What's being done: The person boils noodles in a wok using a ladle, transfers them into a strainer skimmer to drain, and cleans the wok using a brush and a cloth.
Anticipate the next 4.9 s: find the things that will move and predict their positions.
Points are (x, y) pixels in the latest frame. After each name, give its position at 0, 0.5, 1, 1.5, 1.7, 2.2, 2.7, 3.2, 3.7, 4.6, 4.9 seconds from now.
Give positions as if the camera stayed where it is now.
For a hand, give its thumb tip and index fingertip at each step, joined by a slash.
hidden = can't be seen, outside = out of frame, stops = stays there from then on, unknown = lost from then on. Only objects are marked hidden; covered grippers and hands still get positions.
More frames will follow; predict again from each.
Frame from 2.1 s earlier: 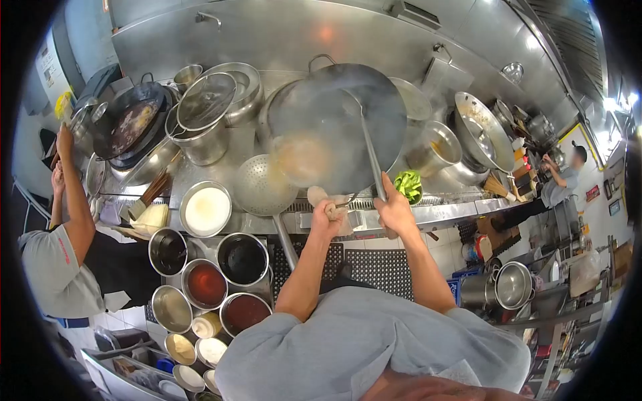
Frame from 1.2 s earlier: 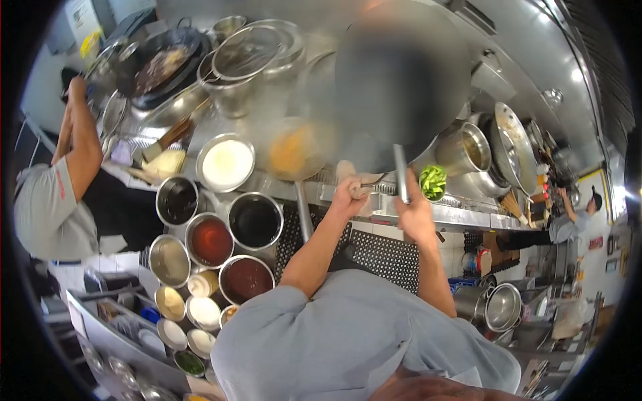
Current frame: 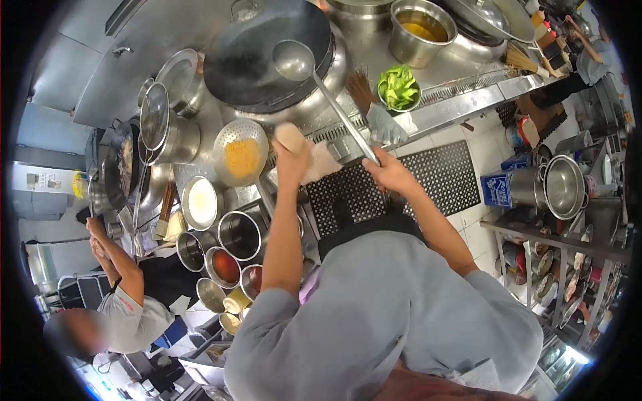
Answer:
long steel ladle: (329, 98) (399, 58) (506, 121) (491, 52) (447, 20) outside outside (304, 36) outside (265, 38) (228, 103)
beige cloth: (306, 152) (314, 164) stops
left hand: (305, 142)/(283, 132) (366, 180)/(350, 164) (457, 179)/(453, 184) (612, 240)/(577, 139) (547, 206)/(500, 106) (223, 68)/(229, 70) (213, 128)/(219, 127) (280, 59)/(282, 57) (234, 56)/(238, 62) (253, 160)/(237, 148) (251, 152)/(238, 144)
right hand: (366, 163)/(365, 152) (448, 153)/(442, 146) (497, 204)/(497, 195) (484, 134)/(483, 124) (452, 101)/(449, 89) (395, 1)/(392, 6) outside (343, 92)/(338, 86) (407, 15)/(409, 10) (328, 31)/(304, 43) (294, 100)/(275, 108)

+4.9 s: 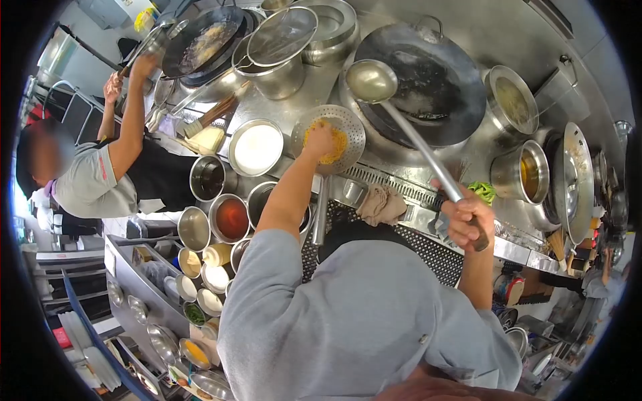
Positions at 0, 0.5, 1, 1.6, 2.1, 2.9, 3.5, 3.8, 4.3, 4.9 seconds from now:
long steel ladle: (409, 133) (378, 131) (503, 113) (527, 121) (519, 116) (395, 138) (432, 133) (526, 138) (542, 144) (517, 134)
left hand: (335, 146)/(329, 128) (332, 130)/(329, 124) (329, 136)/(326, 133) (331, 140)/(327, 133) (334, 141)/(330, 133) (337, 124)/(333, 122) (344, 150)/(336, 130) (323, 138)/(320, 130) (317, 118)/(309, 114) (331, 143)/(327, 124)
right hand: (465, 200)/(440, 182) (415, 220)/(412, 192) (502, 171)/(509, 154) (543, 136)/(545, 141) (544, 152)/(527, 139) (451, 210)/(433, 186) (442, 227)/(442, 196) (508, 207)/(514, 186) (547, 155)/(544, 153) (509, 159)/(509, 164)

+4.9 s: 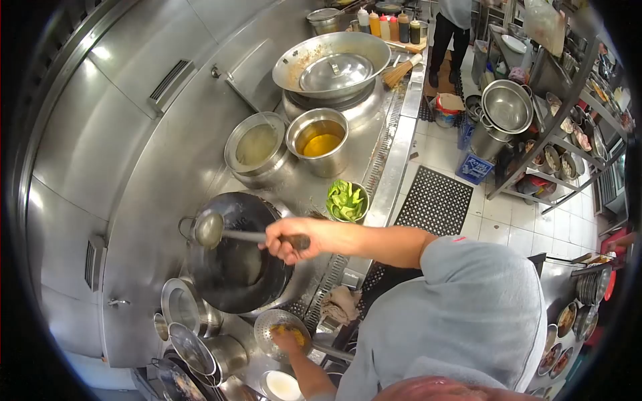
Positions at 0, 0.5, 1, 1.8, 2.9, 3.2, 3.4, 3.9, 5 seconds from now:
long steel ladle: (243, 236) (269, 327) (275, 328) (259, 338) (251, 146) (246, 143) (234, 156) (239, 284) (270, 318)
left hand: (286, 330)/(270, 329) (270, 333)/(266, 331) (291, 330)/(279, 332) (283, 335)/(279, 333) (288, 332)/(279, 330) (271, 343)/(264, 343) (267, 342)/(264, 340) (288, 328)/(281, 329) (277, 328)/(268, 328)
right hand: (267, 243)/(272, 242) (312, 333)/(305, 333) (338, 337)/(320, 329) (334, 335)/(311, 327) (264, 135)/(268, 139) (263, 133)/(261, 139) (260, 140)/(255, 150) (278, 247)/(271, 265) (343, 305)/(320, 298)

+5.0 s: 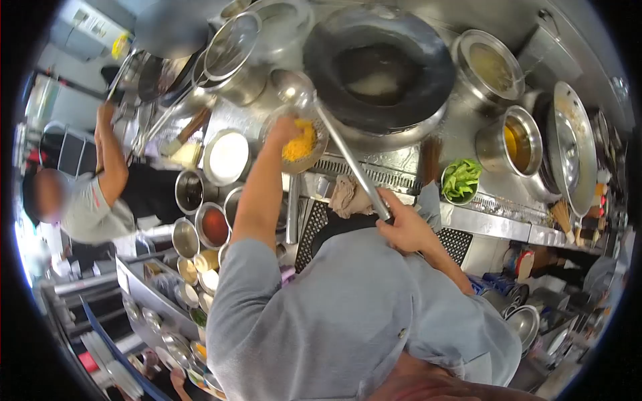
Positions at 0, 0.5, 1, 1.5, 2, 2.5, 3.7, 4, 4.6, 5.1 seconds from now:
long steel ladle: (334, 135) (346, 129) (336, 127) (314, 197) (295, 202) (299, 183) (357, 221) (316, 190) (318, 208) (306, 167)
perforated steel strainer skimmer: (295, 139) (295, 139) (295, 139) (293, 139) (293, 143) (300, 139) (302, 144) (292, 140) (292, 144) (285, 130)
yellow noodles: (299, 141) (289, 133) (300, 141) (281, 153) (294, 171) (309, 170) (326, 174) (306, 167) (292, 166) (263, 155)
left hand: (302, 131)/(297, 119) (276, 124)/(275, 116) (289, 149)/(285, 145) (299, 215)/(304, 215) (305, 216)/(308, 214) (334, 203)/(333, 208) (354, 203)/(355, 209) (300, 206)/(292, 197) (296, 212)/(295, 219) (286, 233)/(283, 226)
right hand: (381, 225)/(380, 191) (399, 214)/(393, 181) (389, 218)/(385, 182) (335, 267)/(343, 240) (315, 241)/(324, 222) unknown

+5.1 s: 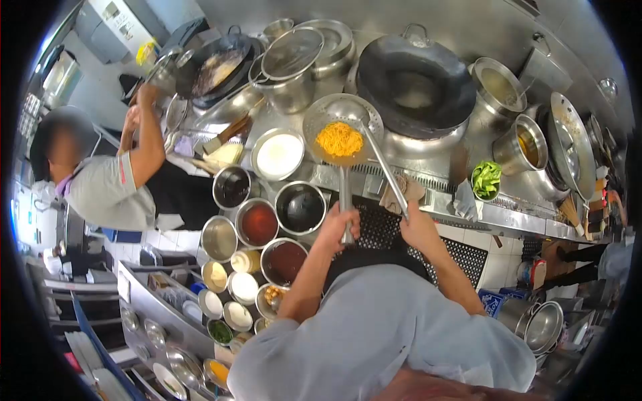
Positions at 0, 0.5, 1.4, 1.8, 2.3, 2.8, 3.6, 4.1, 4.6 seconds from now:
long steel ladle: (376, 152) (375, 165) (434, 201) (390, 249) (364, 339) (327, 392) (308, 400) outside (174, 363)
yellow noodles: (339, 139) (342, 129) (347, 148) (327, 234) (312, 361) outside (273, 396) (249, 398) (149, 339)
left hand: (359, 213)/(353, 209) (358, 213)/(353, 206) (339, 187)/(327, 167) (323, 276)/(298, 281) (334, 373)/(313, 384) outside outside outside outside
right hand: (406, 220)/(411, 210) (395, 223)/(397, 220) (445, 263)/(444, 257) (464, 268)/(458, 265) (427, 326)/(421, 328) (386, 384)/(382, 383) (368, 387)/(364, 387) (347, 397)/(342, 398) (209, 359)/(209, 358)

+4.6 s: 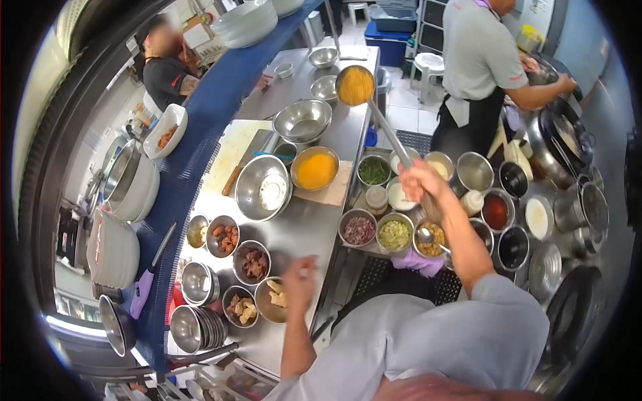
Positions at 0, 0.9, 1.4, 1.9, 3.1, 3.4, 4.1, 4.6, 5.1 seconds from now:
long steel ladle: (383, 125) (456, 212) hidden hidden hidden hidden hidden hidden hidden
perforated steel strainer skimmer: (546, 271) (546, 271) (546, 271) (546, 271) (575, 219) (571, 214) (547, 271) stops
yellow noodles: (355, 85) (327, 87) stops
bamboo wok brush with grey wrapped handle: (500, 377) (500, 377) (500, 377) (500, 377) (538, 288) (539, 281) (515, 376) (568, 343) (584, 321)
left hand: (312, 266)/(312, 262) (378, 297)/(377, 296) (460, 345)/(456, 344) (473, 326)/(470, 328) (543, 278)/(545, 260) (540, 275)/(540, 258) (520, 299)/(519, 300) (487, 306)/(483, 307) (509, 341)/(528, 330)
right hand: (403, 176)/(401, 175) (442, 293)/(439, 288) outside outside (546, 307)/(548, 294) (547, 298)/(548, 285) (519, 381)/(516, 385) (569, 356)/(575, 351) (583, 330)/(584, 331)

